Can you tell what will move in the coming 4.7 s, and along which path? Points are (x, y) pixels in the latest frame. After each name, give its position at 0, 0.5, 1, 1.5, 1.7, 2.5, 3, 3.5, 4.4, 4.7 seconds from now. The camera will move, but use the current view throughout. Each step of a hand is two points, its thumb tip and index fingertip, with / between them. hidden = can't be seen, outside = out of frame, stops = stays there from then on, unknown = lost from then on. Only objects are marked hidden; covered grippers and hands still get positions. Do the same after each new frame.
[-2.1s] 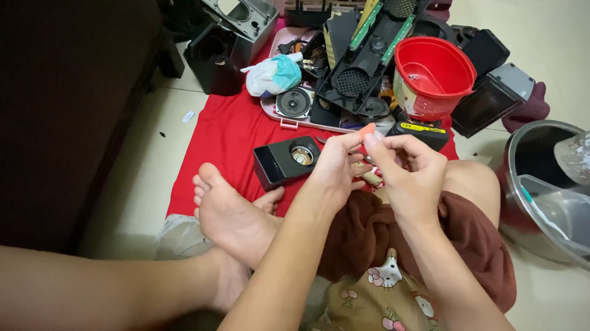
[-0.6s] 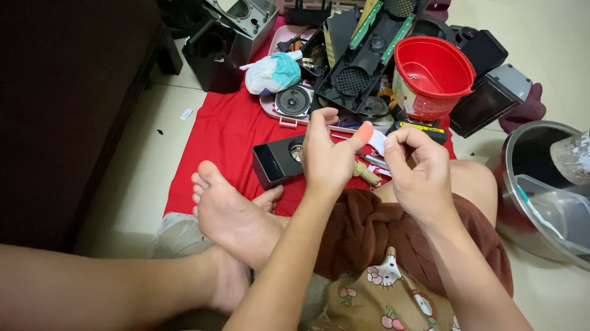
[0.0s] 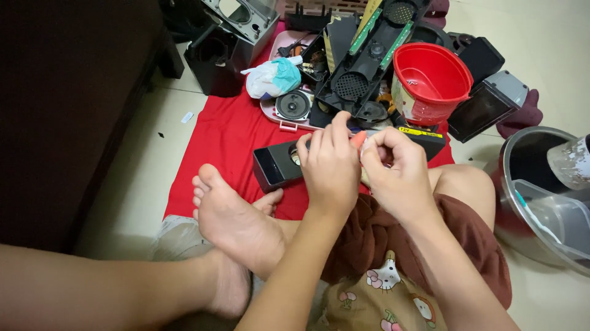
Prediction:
small black speaker box: (279, 163) (279, 163) (279, 163) (279, 163) (279, 163) (279, 163) (279, 163) (291, 153) (287, 149) (287, 148)
knife with metal handle: (371, 163) (371, 163) (371, 163) (371, 163) (371, 163) (371, 163) (371, 163) (371, 163) (355, 148) (355, 148)
left hand: (362, 128)/(348, 115) (344, 144)/(309, 138) (363, 151)/(337, 140) (365, 145)/(342, 135) (361, 146)/(344, 138) (352, 133)/(355, 145) (338, 136)/(325, 134) (304, 147)/(281, 125) (301, 172)/(272, 136) (300, 173)/(272, 137)
right hand: (366, 151)/(364, 160) (395, 148)/(392, 145) (375, 143)/(360, 135) (357, 143)/(353, 137) (348, 142)/(350, 135) (341, 134)/(333, 139) (321, 141)/(314, 136) (353, 157)/(353, 154) (368, 164)/(377, 156) (369, 165)/(374, 153)

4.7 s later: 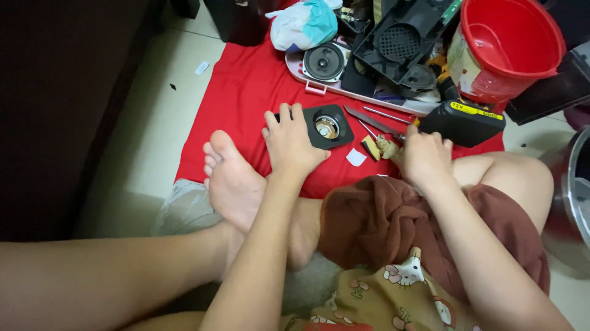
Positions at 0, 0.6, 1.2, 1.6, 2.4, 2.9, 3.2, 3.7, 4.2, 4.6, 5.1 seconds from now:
small black speaker box: (316, 129) (315, 133) (283, 117) (261, 124) (274, 131) (311, 141) (314, 131) (303, 130) (292, 127) stops
knife with metal handle: (392, 131) (375, 128) (378, 126) (372, 101) (327, 146) (396, 129) (392, 155) (378, 169) (373, 147) (371, 144) (358, 154)
left hand: (324, 154)/(297, 110) (342, 157)/(298, 104) (303, 126)/(271, 102) (296, 128)/(239, 108) (298, 151)/(262, 113) (311, 168)/(302, 113) (334, 146)/(294, 118) (320, 146)/(287, 114) (321, 140)/(278, 123) stops
right hand: (404, 151)/(410, 137) (396, 134)/(398, 134) (393, 153)/(402, 130) (389, 139)/(383, 114) (344, 144)/(330, 127) (408, 139)/(406, 133) (384, 142)/(388, 142) (367, 149)/(361, 139) (354, 132)/(353, 124) (352, 131)/(347, 123) (344, 146)/(336, 147)

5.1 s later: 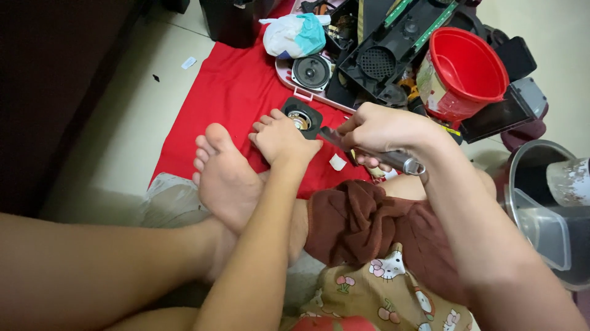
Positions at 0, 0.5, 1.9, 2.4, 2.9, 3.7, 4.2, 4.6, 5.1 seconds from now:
knife with metal handle: (371, 152) (374, 151) (372, 162) (364, 168) (371, 171) (343, 169) (363, 173) (351, 177) (362, 167)
left hand: (316, 140)/(277, 119) (324, 156)/(277, 122) (295, 117)/(277, 125) stops
right hand: (348, 146)/(338, 148) (351, 144)/(343, 145) (352, 153)/(345, 162) (347, 154)/(350, 164) (357, 160)/(349, 153) (338, 179)/(335, 166) (350, 164)/(349, 169) (350, 194)/(341, 164) (347, 157)/(350, 168)

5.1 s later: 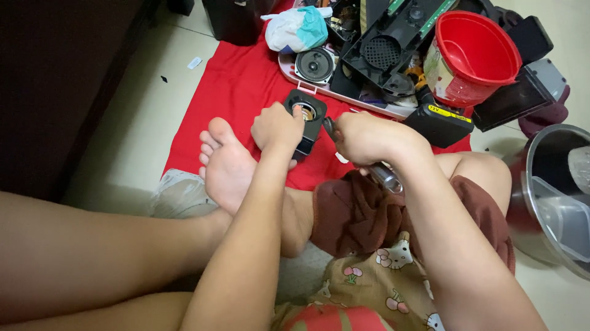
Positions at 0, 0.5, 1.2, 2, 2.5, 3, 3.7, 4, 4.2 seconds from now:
knife with metal handle: (361, 156) (371, 157) (373, 159) (376, 160) (377, 162) (378, 165) stops
left hand: (295, 110)/(281, 116) (296, 107)/(293, 103) (293, 110)/(299, 107) (292, 114)/(295, 109) (291, 113)/(295, 110) (293, 112)/(296, 108) stops
right hand: (345, 148)/(350, 159) (353, 150)/(352, 149) (356, 148)/(353, 138) (359, 150)/(354, 141) (362, 151)/(357, 140) (361, 152)/(358, 139) (362, 153)/(361, 139) stops

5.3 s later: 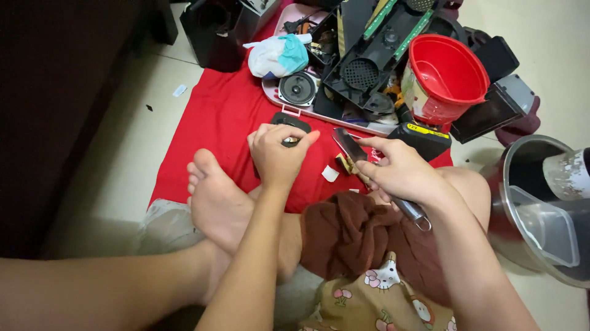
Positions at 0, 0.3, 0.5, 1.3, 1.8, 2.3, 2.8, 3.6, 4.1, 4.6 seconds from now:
knife with metal handle: (378, 177) (378, 175) (377, 173) (372, 176) (359, 186) (362, 187) (391, 193) (391, 193) (385, 192) (358, 192)
left hand: (316, 135)/(307, 138) (322, 137)/(310, 140) (322, 138)/(310, 141) (296, 138)/(300, 139) (282, 134)/(286, 133) (303, 129)/(296, 132) (381, 147)/(373, 144) (385, 150)/(380, 151) (341, 131)/(343, 131) (274, 134)/(248, 120)
right hand: (364, 168)/(359, 146) (364, 167)/(363, 144) (363, 165)/(361, 144) (357, 168)/(356, 148) (341, 176)/(337, 155) (342, 177)/(340, 157) (377, 179)/(375, 161) (376, 180)/(378, 163) (370, 178)/(368, 160) (333, 181)/(332, 163)

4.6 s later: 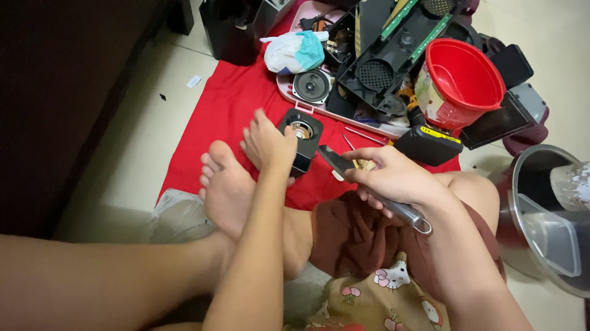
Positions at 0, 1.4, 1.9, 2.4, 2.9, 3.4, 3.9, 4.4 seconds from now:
knife with metal handle: (372, 188) (374, 183) (371, 182) (379, 180) (378, 181) (380, 179) (380, 168) (391, 130)
left hand: (287, 129)/(262, 114) (289, 126)/(280, 135) stops
right hand: (348, 176)/(345, 160) (355, 170)/(345, 163) (351, 166)/(342, 164) (356, 166)/(347, 159) (355, 167)/(345, 161) (353, 166)/(345, 165) (362, 157)/(355, 140) (398, 133)/(376, 119)

